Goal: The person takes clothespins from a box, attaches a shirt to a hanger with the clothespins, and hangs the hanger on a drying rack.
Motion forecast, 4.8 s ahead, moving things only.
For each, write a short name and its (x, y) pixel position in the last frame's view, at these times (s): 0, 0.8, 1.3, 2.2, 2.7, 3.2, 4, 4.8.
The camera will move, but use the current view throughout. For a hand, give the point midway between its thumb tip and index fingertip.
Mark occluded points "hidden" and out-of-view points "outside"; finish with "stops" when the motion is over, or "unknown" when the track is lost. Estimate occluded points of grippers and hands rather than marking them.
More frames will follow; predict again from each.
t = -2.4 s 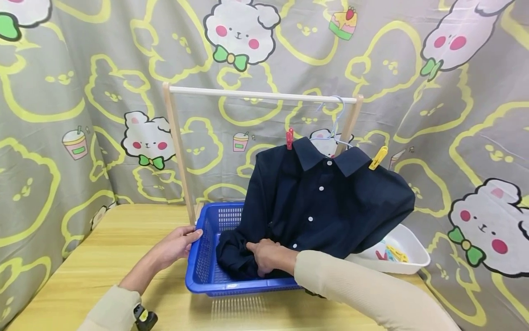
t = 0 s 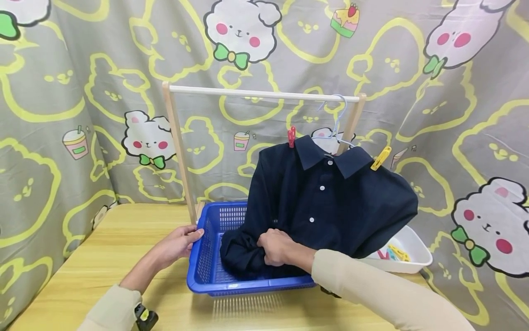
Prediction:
blue plastic basket: (258, 249) (258, 249) (259, 249) (256, 251) (246, 253) (227, 258) (207, 261) (208, 260)
navy shirt pinned to a hanger: (322, 204) (325, 203) (329, 200) (337, 196) (340, 195) (344, 195) (343, 199) (342, 201)
left hand: (204, 232) (204, 233) (204, 234) (199, 236) (186, 237) (164, 242) (141, 246) (143, 244)
right hand: (267, 256) (276, 234) (288, 215) (312, 193) (320, 190) (324, 189) (313, 204) (303, 235)

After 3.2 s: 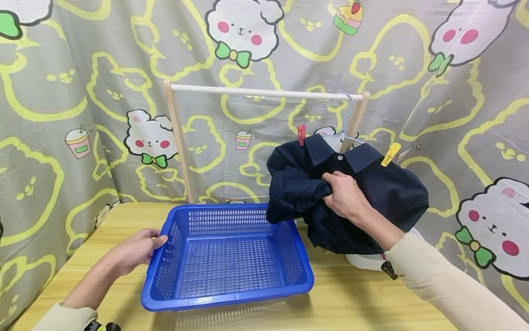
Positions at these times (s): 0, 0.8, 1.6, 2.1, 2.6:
blue plastic basket: (228, 257) (209, 261) (209, 260) (214, 259) hidden
left hand: (166, 241) (143, 245) (145, 243) (151, 243) unknown
right hand: (327, 189) (315, 204) (305, 235) (301, 242) unknown

